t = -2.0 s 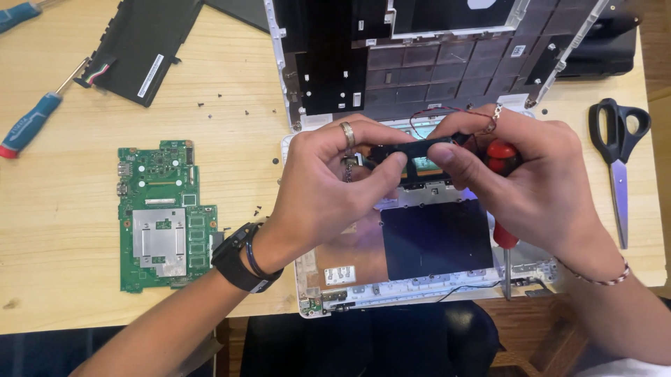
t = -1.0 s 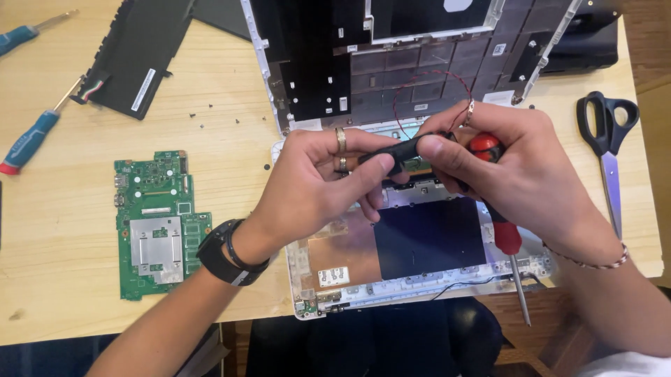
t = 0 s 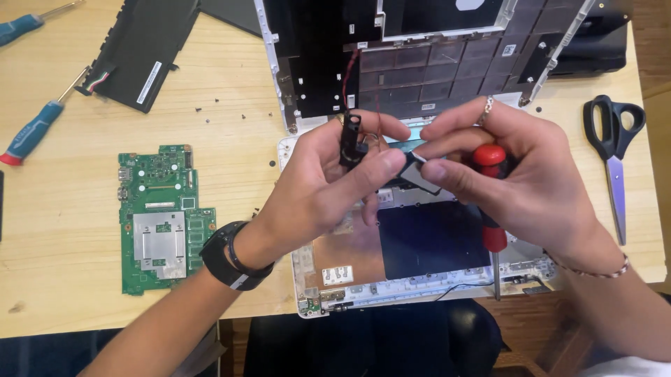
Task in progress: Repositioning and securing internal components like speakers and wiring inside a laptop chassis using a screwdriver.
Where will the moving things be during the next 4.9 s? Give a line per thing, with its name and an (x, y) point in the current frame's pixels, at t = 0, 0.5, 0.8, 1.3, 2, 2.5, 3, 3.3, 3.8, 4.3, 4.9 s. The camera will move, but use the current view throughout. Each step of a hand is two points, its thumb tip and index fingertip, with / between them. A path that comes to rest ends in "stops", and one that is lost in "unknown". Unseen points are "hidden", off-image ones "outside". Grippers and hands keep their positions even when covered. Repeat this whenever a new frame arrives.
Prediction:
red and black screwdriver: (493, 220) (500, 225) (521, 243) (529, 241) (513, 249) (516, 246) (539, 246) (528, 247) (499, 241) (504, 247) (504, 219)
thick black laptop speaker: (419, 174) (421, 187) (444, 172) (445, 163) (451, 179) (456, 182) (460, 193) (452, 175) (453, 166) (467, 181) (456, 179)
slim black laptop speaker: (351, 140) (339, 159) (343, 174) (350, 180) (363, 195) (368, 231) (371, 256) (363, 224) (356, 194) (370, 197) (374, 236)
left hand: (396, 160)/(410, 140) (400, 174)/(401, 196) (403, 180)/(414, 156) (411, 189)/(411, 169) (427, 199)/(428, 183) (419, 206)/(430, 179) (399, 193)/(422, 185) (421, 224)/(415, 150) (423, 187)/(409, 178) (438, 209)/(408, 204) (412, 211)/(412, 191)
right hand: (427, 171)/(427, 137) (422, 197)/(460, 183) (469, 171)/(454, 176) (467, 180)/(467, 123) (461, 177)/(440, 171) (468, 184)/(443, 168) (500, 165)/(463, 138) (464, 178)/(450, 157) (425, 196)/(445, 161) (449, 201)/(448, 177) (459, 189)/(437, 124)

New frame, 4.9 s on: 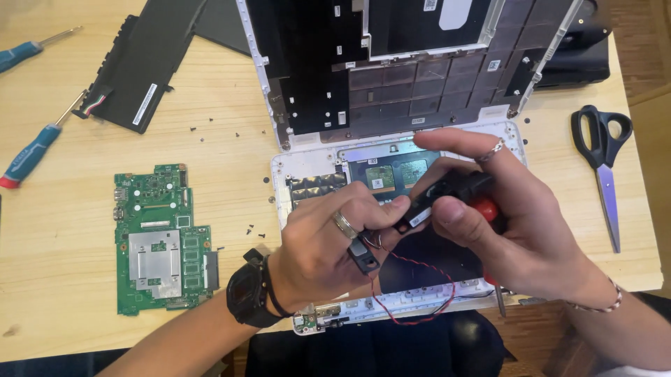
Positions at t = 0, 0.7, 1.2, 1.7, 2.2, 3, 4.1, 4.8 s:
red and black screwdriver: (489, 236) (495, 247) (511, 241) (513, 252) (516, 267) (507, 264) (504, 257) (519, 270)
thick black laptop speaker: (440, 197) (425, 175) (433, 178) (438, 187) (434, 203) (429, 212) (434, 204) (423, 213)
slim black laptop speaker: (362, 254) (385, 228) (397, 236) (395, 242) (378, 271) hidden hidden hidden
left hand: (398, 229)/(398, 209) (381, 185)/(389, 175) (395, 182)/(380, 203) (390, 192)/(398, 186) (396, 211)/(390, 211) (403, 215)/(396, 215) (405, 211)/(412, 213) (395, 283)/(412, 207)
right hand: (444, 207)/(421, 143) (463, 166)/(419, 147) (453, 188)/(425, 147) (444, 206)/(419, 164) (445, 219)/(421, 181) (438, 203)/(409, 196) (445, 205)/(407, 203) (435, 203)/(400, 210)

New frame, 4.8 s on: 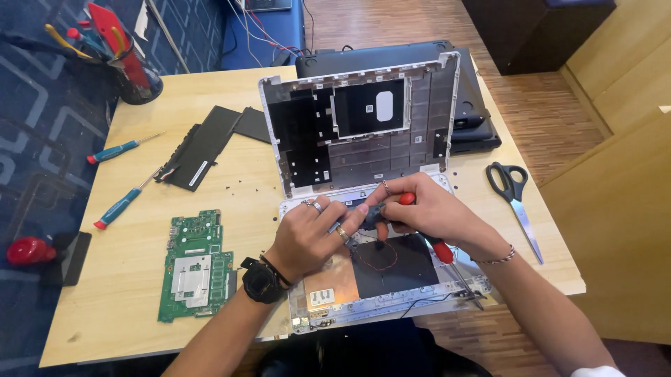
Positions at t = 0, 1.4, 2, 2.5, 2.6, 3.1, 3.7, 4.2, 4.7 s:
red and black screwdriver: (440, 248) (502, 202) (494, 212) (490, 212) (485, 213) stops
thick black laptop speaker: (374, 214) (442, 136) (425, 171) (424, 183) stops
slim black laptop speaker: hidden (288, 172) (303, 200) stops
left hand: (359, 253)/(366, 209) (295, 149)/(311, 167) (308, 200)/(314, 195) (314, 202)/(322, 191) (314, 201)/(319, 197) (308, 198)/(315, 182) (304, 196)/(315, 181) (299, 205)/(307, 179) (297, 201)/(319, 186)
right hand: (383, 210)/(363, 217) (452, 144)/(457, 125) (438, 176)/(438, 164) (438, 176)/(438, 177) (426, 192)/(429, 173) (427, 190)/(426, 177) (432, 192)/(430, 179) (435, 183)/(432, 177) (434, 184)/(432, 176)

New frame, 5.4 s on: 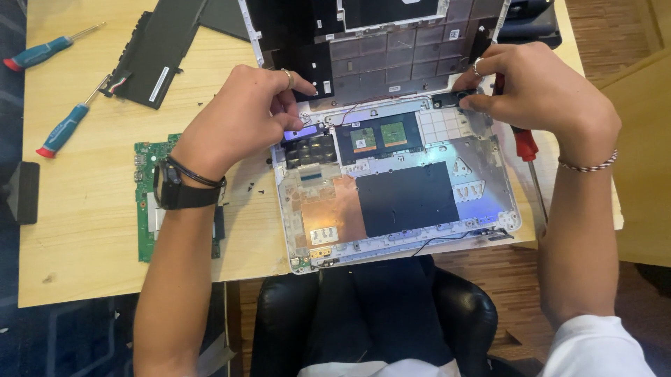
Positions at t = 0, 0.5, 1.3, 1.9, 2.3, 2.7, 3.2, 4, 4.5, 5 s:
red and black screwdriver: (525, 145) (525, 144) (525, 145) (525, 145) (525, 146) (524, 146) (531, 140) (525, 139) (503, 162) (497, 164)
thick black laptop speaker: (454, 99) (455, 99) (454, 99) (454, 99) (454, 100) (456, 99) (464, 89) (455, 73) (408, 116) (393, 122)
slim black laptop speaker: (302, 133) (306, 130) (306, 124) (304, 121) (303, 127) (300, 122) (299, 121) (337, 95) (389, 185) (417, 141)
left hand: (295, 122)/(312, 98) (298, 138)/(309, 103) (296, 128)/(304, 115) (309, 133)/(295, 128) (313, 121)/(299, 125) (310, 118)/(302, 114) (302, 119)/(315, 110) (339, 93)/(329, 81) (382, 188)/(402, 99) (401, 149)/(405, 117)
right hand: (465, 101)/(462, 89) (466, 101)/(461, 90) (466, 102)/(461, 89) (466, 102)/(463, 90) (467, 101)/(464, 91) (461, 113)/(460, 87) (472, 101)/(470, 82) (449, 90)/(472, 81) (417, 120)/(410, 106) (416, 109)/(421, 119)

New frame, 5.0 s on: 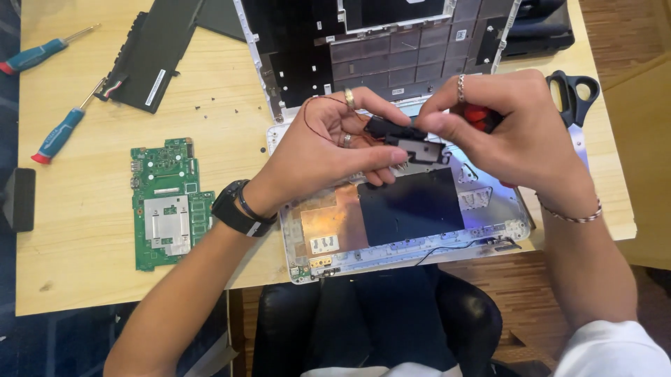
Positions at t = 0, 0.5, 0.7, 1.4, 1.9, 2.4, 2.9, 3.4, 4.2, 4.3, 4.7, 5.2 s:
red and black screwdriver: (505, 176) (514, 163) (550, 152) (590, 133) (584, 135) (583, 136) (587, 135) (588, 135) (584, 136) stops
thick black laptop speaker: (396, 131) (372, 100) (322, 69) (284, 101) (297, 118) (304, 127) (307, 142) (306, 144) (303, 131) (304, 131) (307, 130) (309, 129)
slim black laptop speaker: (421, 152) (410, 121) (451, 76) (498, 64) (488, 73) (483, 75) (488, 69) (489, 68) (487, 69) (485, 70) (485, 71) (482, 76)
left hand: (404, 161)/(408, 126) (385, 128)/(371, 94) (345, 86)/(330, 62) (297, 113)/(293, 91) (282, 115)/(291, 112) (290, 141)/(295, 116) (294, 131)/(293, 134) (294, 125)/(289, 115) (289, 138)/(290, 123) (290, 140)/(289, 123) (284, 132)/(268, 141) (286, 133)/(272, 141)
right hand: (420, 117)/(426, 127) (416, 140)/(428, 119) (460, 84)/(467, 67) (515, 54)/(513, 58) (502, 62)/(505, 64) (501, 60)/(506, 62) (503, 55)/(509, 59) (506, 53)/(510, 59) (502, 54)/(506, 56) (501, 55)/(505, 58) (499, 56)/(505, 55) (495, 63)/(500, 65)

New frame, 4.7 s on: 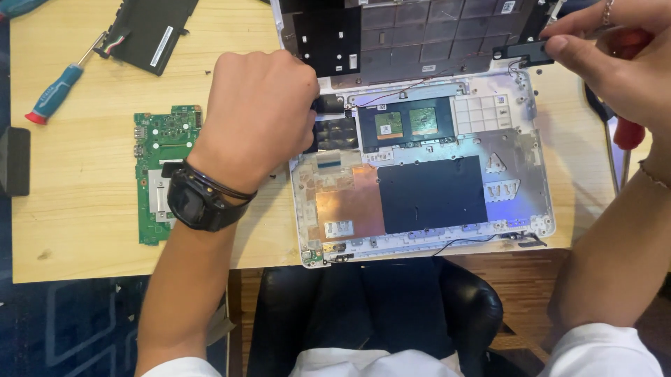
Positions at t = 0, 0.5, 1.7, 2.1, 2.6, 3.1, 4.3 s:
red and black screwdriver: (628, 131) (627, 132) (613, 137) (618, 133) (625, 127) (583, 113) (596, 88)
thick black laptop speaker: (326, 105) (328, 104) (323, 96) (323, 96) (322, 90) stops
slim black laptop speaker: (524, 51) (520, 56) (495, 80) (503, 85) (494, 79) stops
left hand: (301, 105)/(283, 114) (303, 107)/(287, 115) (311, 110)/(303, 90) (311, 109)/(302, 91) (312, 105)/(301, 85) (311, 103)/(301, 84) (318, 106)/(306, 86)
right hand: (545, 34)/(551, 34) (541, 41)/(546, 45) (511, 86)/(510, 72) (502, 93)/(516, 82) (567, 18)/(561, 8) (557, 45)/(572, 30) outside

